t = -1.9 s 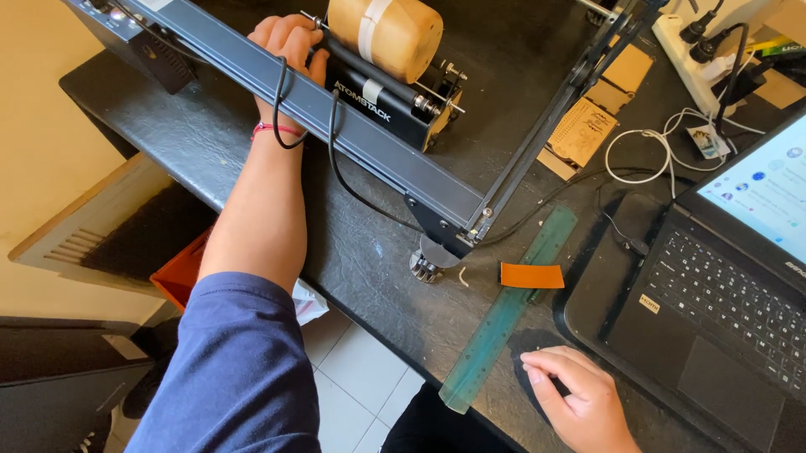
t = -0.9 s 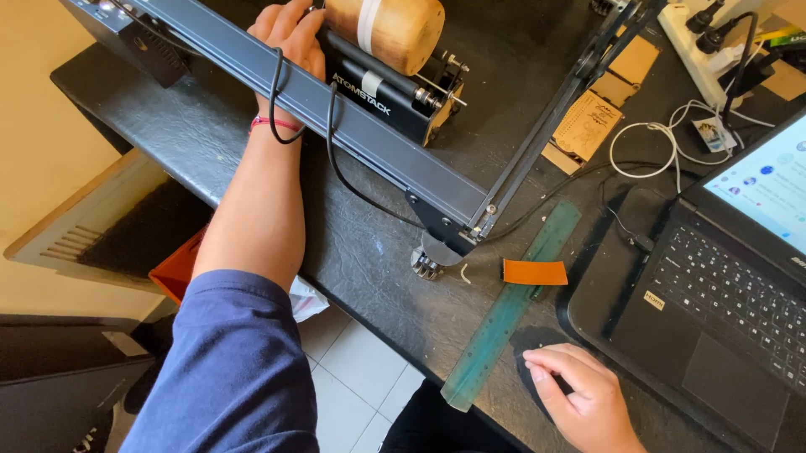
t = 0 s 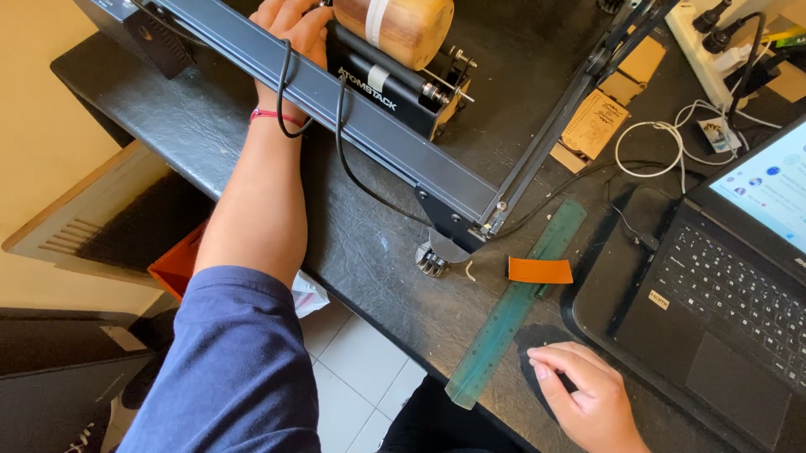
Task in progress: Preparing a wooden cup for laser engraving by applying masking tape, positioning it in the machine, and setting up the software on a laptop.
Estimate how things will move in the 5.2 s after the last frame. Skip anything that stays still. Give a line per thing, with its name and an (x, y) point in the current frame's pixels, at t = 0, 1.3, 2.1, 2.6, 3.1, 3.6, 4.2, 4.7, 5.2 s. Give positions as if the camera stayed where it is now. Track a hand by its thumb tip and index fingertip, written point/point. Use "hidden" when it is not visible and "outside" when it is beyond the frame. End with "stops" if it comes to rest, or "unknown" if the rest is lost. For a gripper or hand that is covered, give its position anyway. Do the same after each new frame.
wooden cup with masking tape band: (393, 20) (393, 20) (393, 20) (393, 20) (393, 20) (393, 20) (367, 9) (378, 10) outside
black Atomstack rotary roller: (389, 83) (390, 86) (392, 86) (392, 86) (394, 86) (392, 84) (352, 75) (255, 58) (320, 153)
left hand: (317, 24)/(327, 11) (326, 35)/(325, 21) (326, 37)/(321, 22) (324, 38)/(322, 24) (326, 36)/(317, 22) (323, 42)/(317, 27) (301, 38)/(303, 34) (172, 137)/(164, 125) unknown
right hand: (540, 364)/(529, 356) (538, 365)/(528, 357) (539, 365)/(530, 358) (538, 366)/(528, 358) (539, 366)/(529, 357) (540, 363)/(531, 356) (390, 64)/outside (385, 38)/outside outside/(674, 310)

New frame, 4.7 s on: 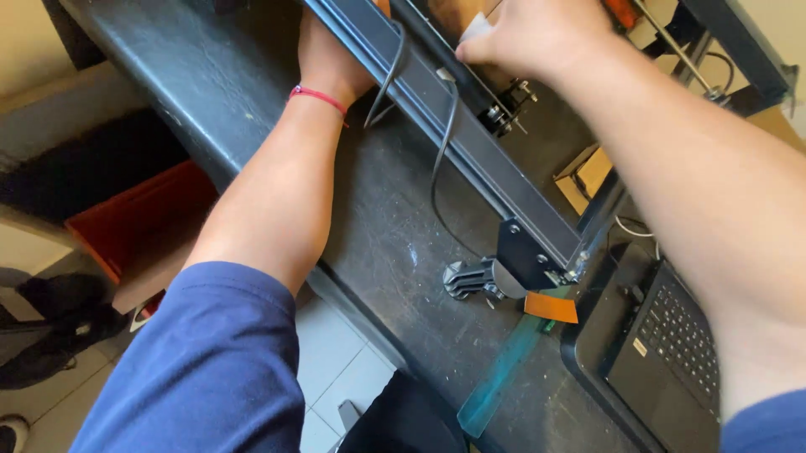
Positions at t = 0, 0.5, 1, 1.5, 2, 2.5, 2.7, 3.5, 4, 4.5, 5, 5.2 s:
wooden cup with masking tape band: (463, 18) outside outside outside outside outside outside outside outside outside outside outside
black Atomstack rotary roller: (460, 78) (508, 215) hidden hidden hidden hidden hidden hidden hidden hidden hidden hidden
right hand: (459, 49)/(501, 10) outside/(768, 422) outside outside outside outside outside outside outside outside outside outside

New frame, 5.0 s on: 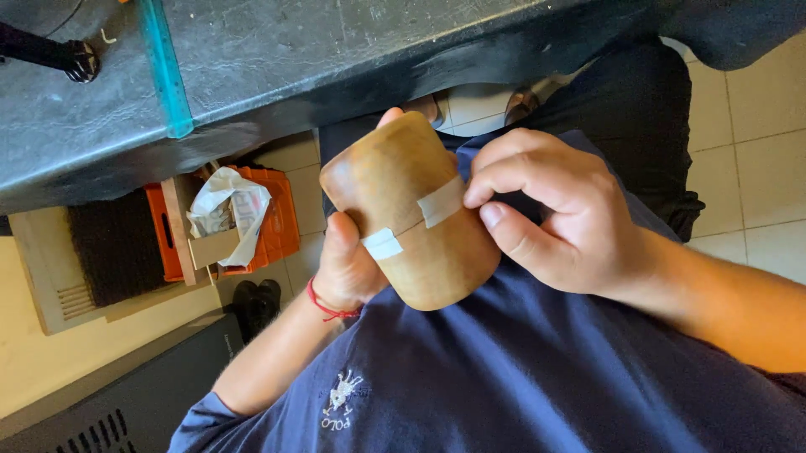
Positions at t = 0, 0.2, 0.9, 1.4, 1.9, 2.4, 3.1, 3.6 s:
wooden cup with masking tape band: (411, 211) (408, 216) (387, 222) (451, 181) (461, 216) (468, 212) (469, 180) (499, 171)
left hand: (336, 229)/(395, 118) (355, 240)/(398, 122) (384, 282)/(367, 130) (434, 264)/(380, 106) (442, 294)/(387, 133) (447, 269)/(409, 197) (458, 289)/(356, 185) (499, 297)/(412, 87)
right hand: (486, 209)/(472, 204) (479, 220)/(462, 222) (518, 216)/(391, 159) (460, 270)/(556, 138) (501, 265)/(534, 241) (482, 286)/(529, 183) (521, 275)/(656, 33) (609, 55)/(445, 36)

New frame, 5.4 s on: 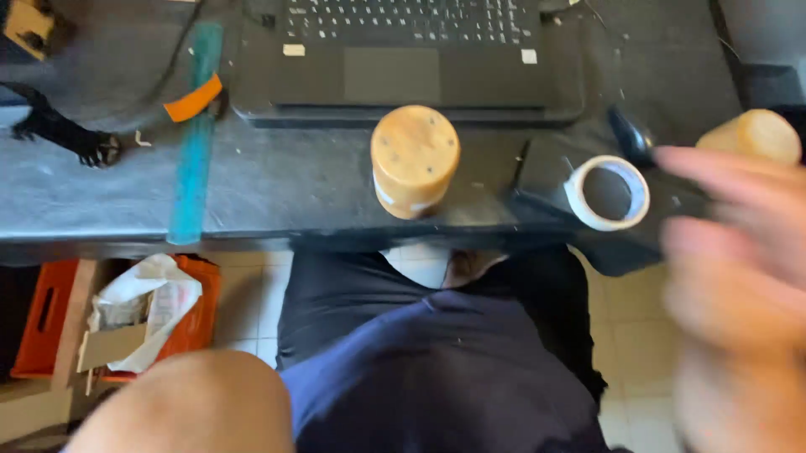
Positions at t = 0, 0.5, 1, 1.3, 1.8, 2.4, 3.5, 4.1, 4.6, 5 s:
plain wooden cup: (753, 138) (753, 138) (753, 138) (738, 148) (694, 30) (683, 10) stops
roll of masking tape: (607, 193) (607, 193) (607, 193) (607, 193) (607, 193) (607, 193) (597, 191) (707, 137) stops
black computer mouse: (633, 136) (633, 136) (633, 136) (633, 136) (633, 136) (633, 136) (633, 136) (633, 136) (633, 77) (625, 62)
flat black plastic case: (604, 198) (604, 198) (604, 198) (604, 198) (604, 198) (604, 198) (604, 198) (614, 208) (602, 202) (554, 196)

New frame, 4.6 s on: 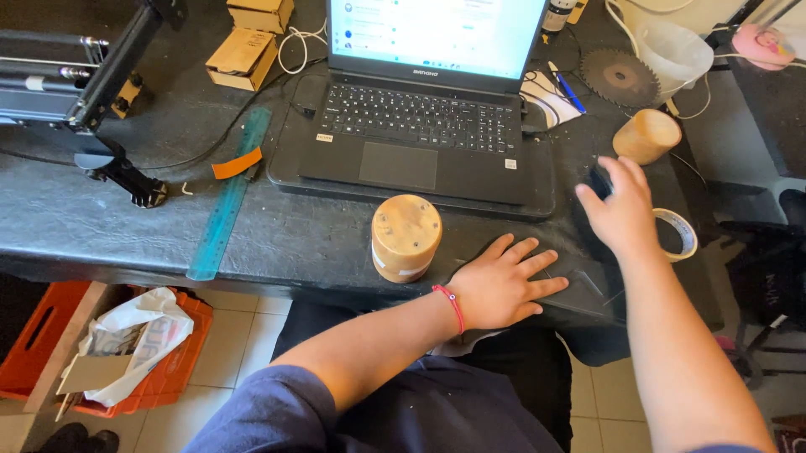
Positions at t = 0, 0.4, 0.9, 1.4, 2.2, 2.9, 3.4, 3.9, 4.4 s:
black computer mouse: (601, 184) (590, 167) (586, 162) (576, 156) (538, 133) (538, 133) (538, 133) (538, 133) (575, 160)
flat black plastic case: (577, 284) (538, 271) stops
left hand: (540, 311)/(565, 282) (445, 340)/(450, 331) (376, 71)/(378, 58) (368, 105)/(365, 89) (348, 120)/(366, 119) (354, 125)/(367, 115) stops
right hand: (585, 190)/(601, 163) (588, 179)/(600, 156) (589, 175)/(596, 156) (584, 175)/(593, 154) (395, 134)/(404, 110) (450, 120)/(455, 89) (570, 153)/(585, 137) (459, 123)/(464, 88) (578, 169)/(588, 149)

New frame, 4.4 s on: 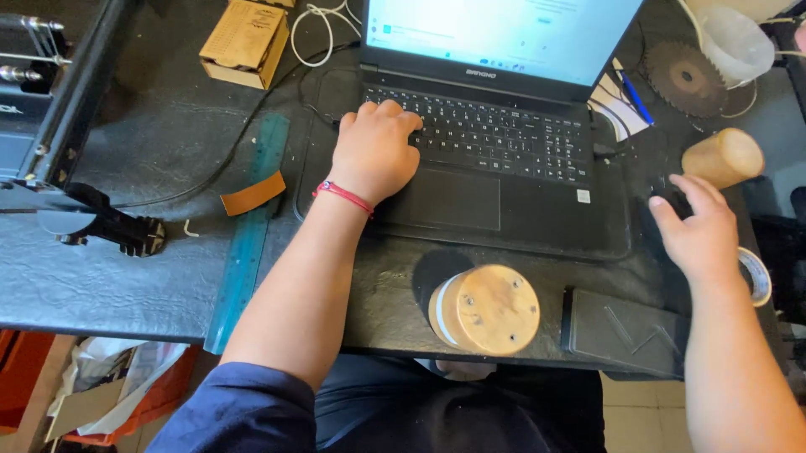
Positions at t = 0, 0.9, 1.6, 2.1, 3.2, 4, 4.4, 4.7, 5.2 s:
black computer mouse: (675, 204) (676, 210) (672, 207) (677, 208) (670, 206) (669, 209) (666, 210) (670, 225) (670, 225)
flat black plastic case: (630, 333) (630, 333) (630, 333) (630, 333) (630, 333) (630, 333) (630, 333) (630, 333) (651, 339)
left hand: (403, 145)/(419, 122) (401, 149)/(417, 124) (409, 147)/(422, 122) (426, 138)/(420, 123) (425, 141)/(419, 122) (427, 143)/(421, 123) (429, 144)/(423, 124) (435, 118)/(429, 122) (425, 315)/(389, 355)
right hand: (660, 202)/(672, 177) (662, 212)/(670, 192) (659, 209)/(672, 185) (664, 206)/(691, 192) (663, 202)/(686, 191) stops

